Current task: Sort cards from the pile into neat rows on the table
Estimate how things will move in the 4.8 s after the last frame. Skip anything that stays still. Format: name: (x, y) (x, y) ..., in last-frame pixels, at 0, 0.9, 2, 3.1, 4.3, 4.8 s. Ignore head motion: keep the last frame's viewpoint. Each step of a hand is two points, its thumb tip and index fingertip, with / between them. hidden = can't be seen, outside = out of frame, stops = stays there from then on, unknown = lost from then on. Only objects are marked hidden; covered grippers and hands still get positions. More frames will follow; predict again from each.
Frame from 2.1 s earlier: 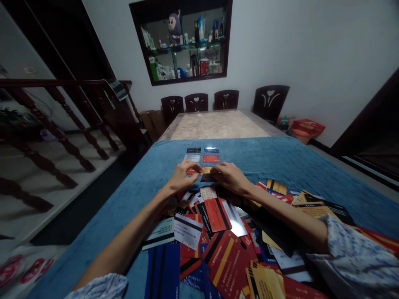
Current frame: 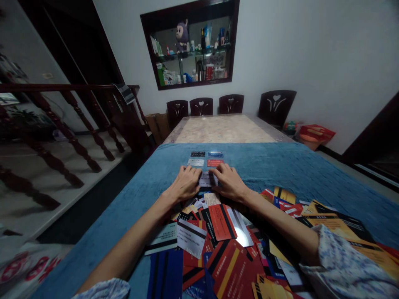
pale lavender card: (205, 179) (197, 159) (196, 162) stops
red card with black stripe: (222, 222) (222, 222) (222, 222) (222, 222) (224, 222) (220, 213)
left hand: (199, 186)/(201, 176) (189, 165)/(194, 158) (188, 167)/(191, 165) (191, 166)/(195, 161) (227, 239)/(223, 217) (213, 223)/(222, 219)
right hand: (214, 187)/(210, 173) (204, 166)/(204, 161) (203, 167)/(203, 164) (206, 166)/(203, 163) (221, 196)/(217, 197) (223, 199)/(218, 204)

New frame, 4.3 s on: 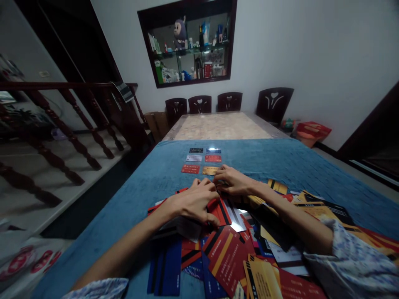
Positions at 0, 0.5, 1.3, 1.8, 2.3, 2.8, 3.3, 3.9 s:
red card with black stripe: (220, 211) (216, 203) (213, 194) (213, 192) (208, 182) (207, 180) (208, 179) (209, 173)
left hand: (222, 226)/(219, 207) (210, 212)/(218, 209) (208, 200)/(207, 203) (209, 197)/(207, 200) (200, 184)/(204, 187) (194, 181)/(203, 176) (194, 183)/(201, 180) (196, 175)/(201, 172)
right hand: (218, 188)/(214, 189) (219, 192)/(215, 196) (222, 193)/(212, 192) (220, 194)/(213, 190) (216, 182)/(212, 184) (218, 178)/(211, 174) (219, 180)/(213, 177) (218, 177)/(211, 167)

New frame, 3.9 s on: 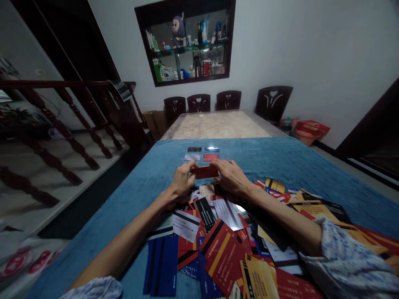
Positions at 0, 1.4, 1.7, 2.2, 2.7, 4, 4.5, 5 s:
red card with black stripe: (206, 172) (211, 156) stops
left hand: (194, 174)/(198, 171) (202, 160)/(207, 157) (204, 159)/(207, 158) (203, 161)/(206, 160) (203, 162)/(206, 158) (174, 184)/(179, 179) (162, 196)/(165, 199) unknown
right hand: (216, 176)/(209, 166) (216, 161)/(218, 156) (215, 161)/(218, 158) (216, 162)/(217, 159) (217, 161)/(218, 159) (189, 172)/(186, 175) (166, 238)/(158, 223) (173, 228)/(167, 215)

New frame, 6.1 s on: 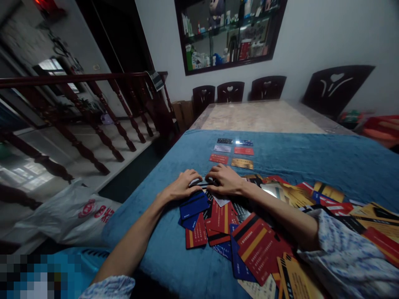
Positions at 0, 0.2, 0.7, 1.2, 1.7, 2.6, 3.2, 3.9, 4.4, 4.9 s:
pale green card with black stripe: (199, 184) (200, 182) (201, 178) (200, 173) (202, 171) (205, 163) (216, 150) (222, 146) stops
blue card with black stripe: (195, 203) (194, 197) (193, 190) stops
blue card with black stripe: (193, 209) (191, 203) (191, 197) stops
left hand: (201, 188)/(202, 184) (203, 186)/(204, 183) (193, 179)/(199, 180) (191, 173)/(198, 169) (193, 173)/(196, 167) (197, 169)/(202, 155) (207, 154)/(213, 144) (213, 150)/(218, 147) (213, 151)/(217, 149) (213, 152)/(216, 150)
right hand: (207, 188)/(206, 181) (207, 186)/(206, 180) (207, 177)/(209, 179) (214, 173)/(207, 167) (213, 175)/(206, 165) (214, 169)/(211, 156) (224, 156)/(223, 148) (229, 152)/(228, 149) stops

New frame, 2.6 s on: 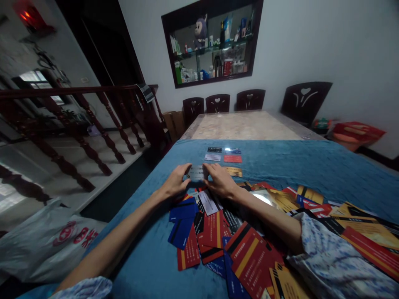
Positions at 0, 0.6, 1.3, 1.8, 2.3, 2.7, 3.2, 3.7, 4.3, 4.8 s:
pale green card with black stripe: (196, 174) (207, 160) (213, 156) stops
left hand: (189, 180)/(193, 166) (198, 164)/(204, 154) (205, 160)/(209, 156) (205, 161)/(208, 159) (205, 162)/(208, 159) (203, 159)/(206, 155) (192, 167)/(197, 161) (182, 183)/(188, 179) (183, 190)/(187, 193) (182, 193)/(187, 193)
right hand: (206, 179)/(202, 166) (215, 166)/(214, 158) (220, 161)/(219, 158) (221, 161)/(219, 159) (220, 160)/(219, 159) (220, 160)/(219, 157) (210, 162)/(206, 161) (196, 189)/(191, 189) (192, 218)/(187, 209) (193, 196)/(192, 194)

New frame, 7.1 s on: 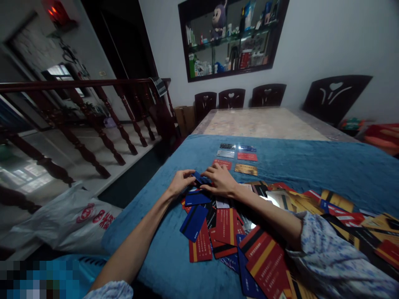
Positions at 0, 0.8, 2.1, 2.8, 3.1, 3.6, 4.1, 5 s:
blue card with black stripe: (200, 179) (199, 176) (201, 172) (218, 161) (229, 155) (240, 147) (246, 145) (246, 146)
left hand: (197, 180)/(198, 173) (192, 175)/(196, 174) (196, 181)/(198, 166) (209, 168)/(214, 155) (218, 161)/(225, 152) (231, 153)/(236, 146) (238, 149)/(241, 145) (237, 150)/(242, 148)
right hand: (201, 187)/(201, 178) (209, 174)/(204, 171) (211, 175)/(205, 165) (227, 167)/(223, 156) (238, 163)/(236, 153) (249, 154)/(247, 147) (253, 151)/(251, 146) (254, 151)/(252, 148)

